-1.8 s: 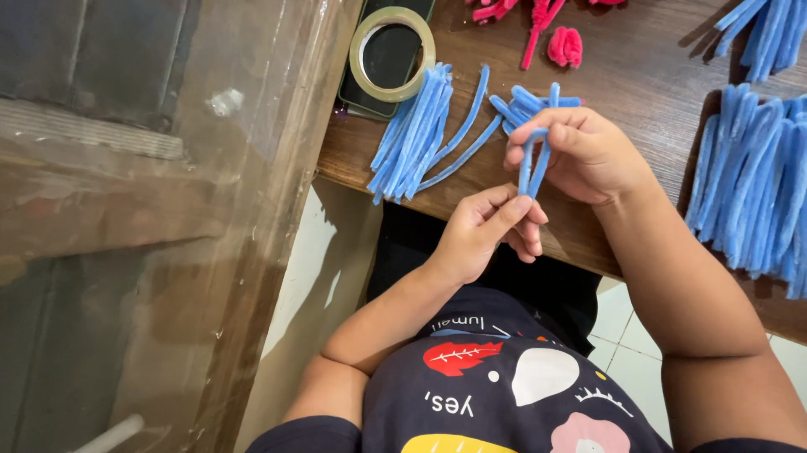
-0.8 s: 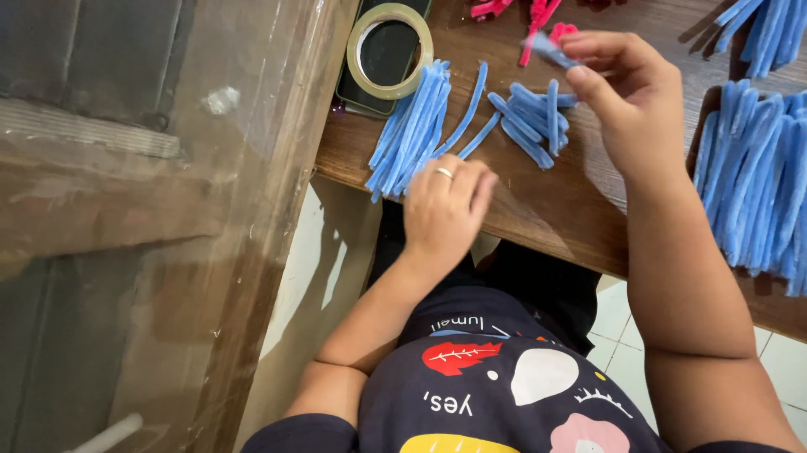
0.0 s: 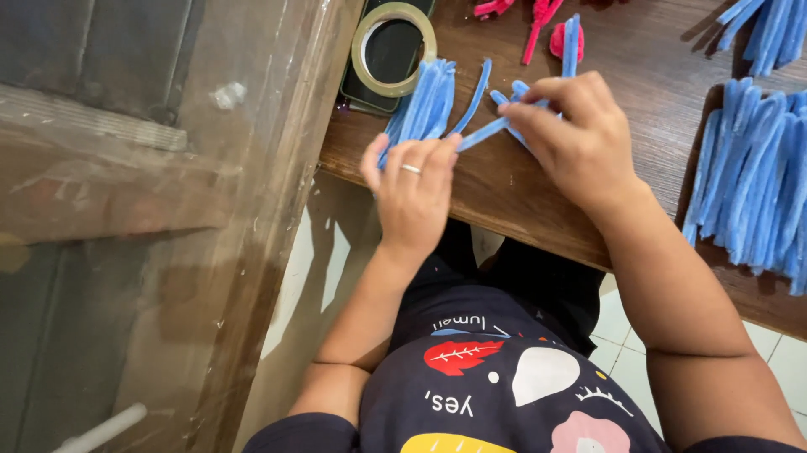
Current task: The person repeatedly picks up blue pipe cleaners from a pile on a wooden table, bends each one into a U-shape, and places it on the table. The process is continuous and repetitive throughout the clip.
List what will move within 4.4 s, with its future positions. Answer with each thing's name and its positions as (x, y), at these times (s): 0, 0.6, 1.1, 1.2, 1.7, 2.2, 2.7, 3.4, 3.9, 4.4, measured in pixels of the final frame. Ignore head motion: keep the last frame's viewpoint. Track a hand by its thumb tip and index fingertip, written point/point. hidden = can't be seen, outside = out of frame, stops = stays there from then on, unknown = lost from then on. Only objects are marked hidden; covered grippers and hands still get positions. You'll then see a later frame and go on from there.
blue pipe cleaner: (479, 135) (503, 155) (495, 143) (492, 140) (512, 154) (515, 153) (520, 155) (517, 157) (542, 127) hidden
left hand: (451, 150)/(456, 138) (494, 177)/(502, 176) (493, 176)/(501, 180) (491, 175)/(498, 178) (515, 190)/(521, 200) (516, 189)/(526, 198) (517, 193)/(528, 199) (519, 190)/(522, 201) (522, 188)/(514, 176) (450, 138)/(453, 133)
right hand: (510, 112)/(505, 107) (497, 173)/(486, 177) (494, 178)/(485, 167) (495, 180)/(490, 175) (524, 131)/(508, 143) (522, 134)/(516, 137) (527, 131)/(537, 139) (522, 133)/(511, 126) (547, 97)/(540, 91) (514, 113)/(504, 90)

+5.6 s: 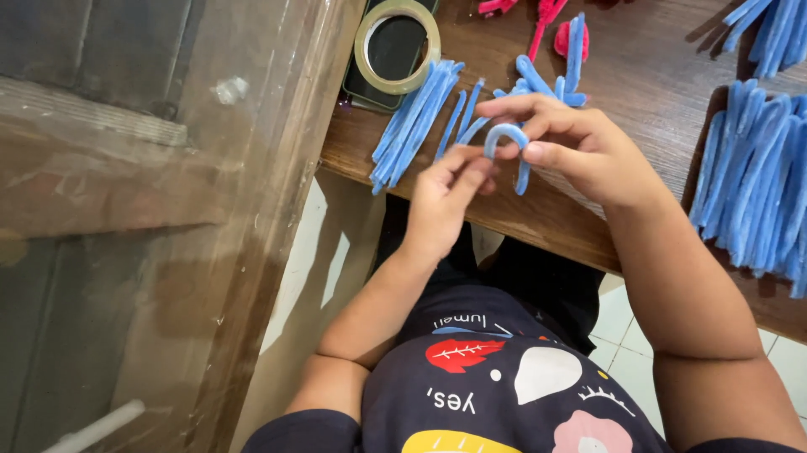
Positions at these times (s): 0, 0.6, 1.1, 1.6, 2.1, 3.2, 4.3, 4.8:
blue pipe cleaner: (507, 141) (503, 152) (508, 154) (514, 151) (515, 150) (557, 76) stops
blue pipe cleaner: (472, 131) (472, 131) (472, 131) (472, 131) (472, 131) (461, 118) (489, 145) (500, 147)
left hand: (487, 158)/(500, 154) (502, 174)/(509, 175) (514, 184)/(521, 189) (513, 184)/(524, 185) (513, 186)/(524, 195) (450, 149)/(434, 145) (481, 161)/(495, 159) (502, 176)/(511, 182)
right hand: (523, 150)/(505, 154) (499, 174)/(493, 170) (515, 137)/(497, 144) (515, 132)/(516, 135) (521, 129)/(526, 134) (578, 55)/(579, 49) (501, 158)/(495, 159) (496, 155)/(499, 151)

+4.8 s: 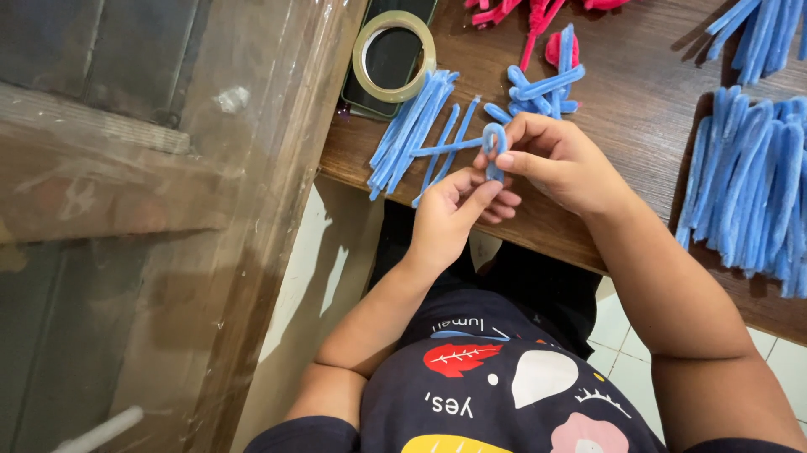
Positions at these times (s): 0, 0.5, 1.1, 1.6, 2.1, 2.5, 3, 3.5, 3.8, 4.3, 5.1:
blue pipe cleaner: (494, 152) (512, 165) (517, 181) (506, 33) (502, 43) stops
blue pipe cleaner: (450, 147) (450, 147) (450, 147) (488, 139) (464, 139) (507, 161) (511, 164) (512, 170) (513, 175) (511, 30) (511, 30)
blue pipe cleaner: (455, 146) (455, 146) (455, 146) (455, 146) (455, 146) (455, 146) (455, 146) (455, 146) (455, 146) (447, 132) (470, 148)
blue pipe cleaner: (436, 155) (436, 155) (436, 155) (436, 155) (436, 155) (436, 155) (436, 155) (436, 155) (436, 155) (438, 137) (425, 165)
left hand: (497, 182)/(506, 187) (510, 195)/(523, 205) (515, 204)/(526, 213) (421, 159)/(439, 152) (440, 144)/(438, 127) (496, 176)/(509, 174) (519, 196)/(535, 194) (514, 199)/(529, 197) (518, 202)/(533, 202) (452, 172)/(441, 164) (450, 164)/(446, 154)
right hand: (490, 161)/(493, 157) (519, 149)/(515, 147) (521, 147)/(509, 150) (576, 78)/(572, 61) (497, 143)/(496, 136) (513, 162)/(504, 164) (510, 155)/(505, 150) (510, 150)/(495, 148) (511, 150)/(499, 147) (578, 78)/(571, 55) (498, 139)/(500, 133)

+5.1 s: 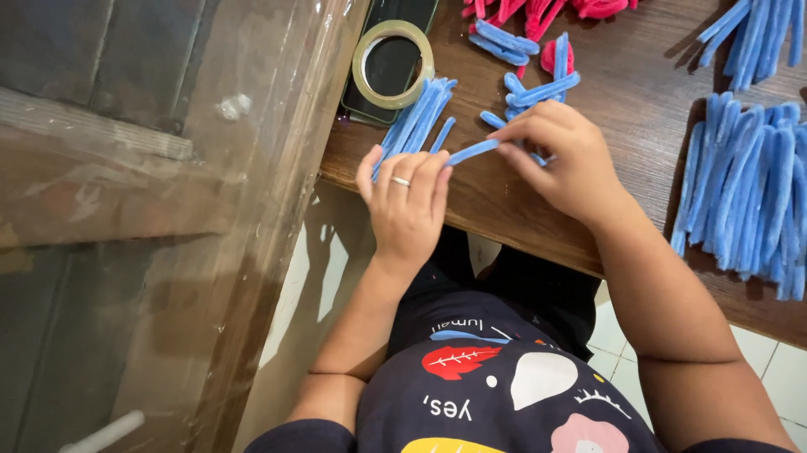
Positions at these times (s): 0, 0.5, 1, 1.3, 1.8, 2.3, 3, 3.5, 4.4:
blue pipe cleaner: (469, 152) (499, 170) (507, 156) (506, 163) (510, 171) (512, 170) (507, 171) (505, 170) (506, 27)
blue pipe cleaner: (441, 137) (441, 137) (441, 137) (441, 137) (441, 137) (441, 137) (441, 137) (441, 137) (454, 156)
left hand: (450, 168)/(446, 159) (491, 179)/(508, 182) (501, 187)/(511, 187) (511, 197)/(516, 197) (515, 204)/(520, 212) (513, 199)/(529, 201) (512, 202)/(526, 207) (512, 201)/(523, 209) (430, 178)/(424, 185)
right hand: (497, 144)/(499, 138) (499, 179)/(492, 182) (517, 164)/(508, 168) (511, 171)/(504, 170) (523, 152)/(507, 156) (511, 152)/(501, 151) (513, 159)/(500, 162) (504, 160)/(508, 153) (483, 150)/(472, 140)

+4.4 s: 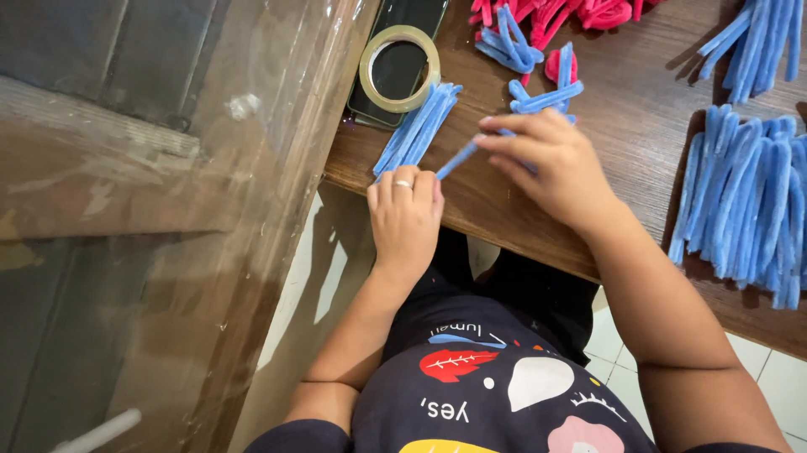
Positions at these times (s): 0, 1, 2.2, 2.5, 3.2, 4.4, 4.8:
blue pipe cleaner: (459, 159) (490, 173) (511, 178) (516, 184) (490, 41) (449, 27) (449, 27)
blue pipe cleaner: hidden hidden hidden hidden hidden (457, 153) (496, 173)
left hand: (434, 181)/(427, 187) (479, 181)/(496, 179) (512, 209)/(515, 218) (516, 215)/(520, 223) (455, 180)/(453, 177) (437, 163)/(447, 163) (498, 190)/(510, 199)
right hand: (488, 154)/(477, 143) (491, 189)/(488, 188) (519, 162)/(502, 143) (519, 159)/(504, 152) (567, 97)/(567, 72) (487, 175)/(487, 169) (504, 179)/(501, 179)

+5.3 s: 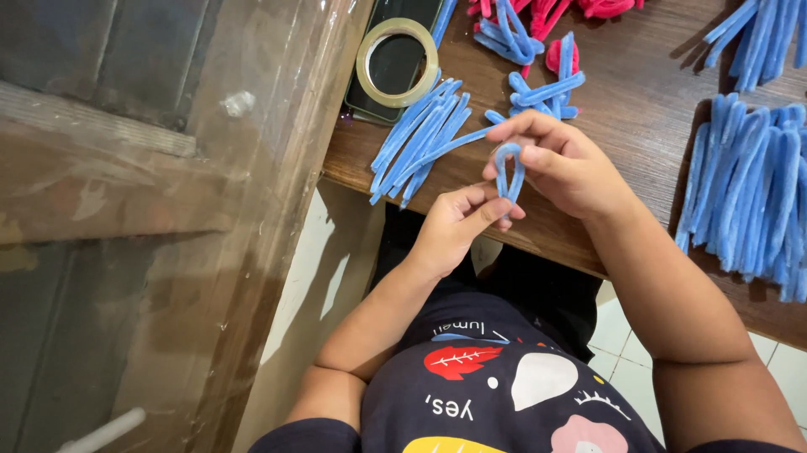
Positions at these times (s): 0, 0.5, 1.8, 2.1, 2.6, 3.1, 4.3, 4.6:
blue pipe cleaner: (508, 172) (512, 181) (534, 38) stops
blue pipe cleaner: (444, 150) (444, 150) (452, 170) (454, 165) (480, 169) (489, 175) (499, 187) (497, 195)
left hand: (508, 199)/(514, 209) (512, 206)/(513, 227) (443, 171)/(446, 173) (449, 181)/(442, 169) (485, 184)/(494, 187) (505, 207)/(517, 220) (507, 218)/(518, 230) (505, 221)/(516, 233)
right hand: (517, 159)/(491, 141) (519, 164)/(509, 161) (482, 163)/(480, 155) (488, 166)/(486, 160) (494, 178)/(480, 179) (491, 179)/(482, 173) (502, 162)/(488, 151) (501, 167)/(491, 164)

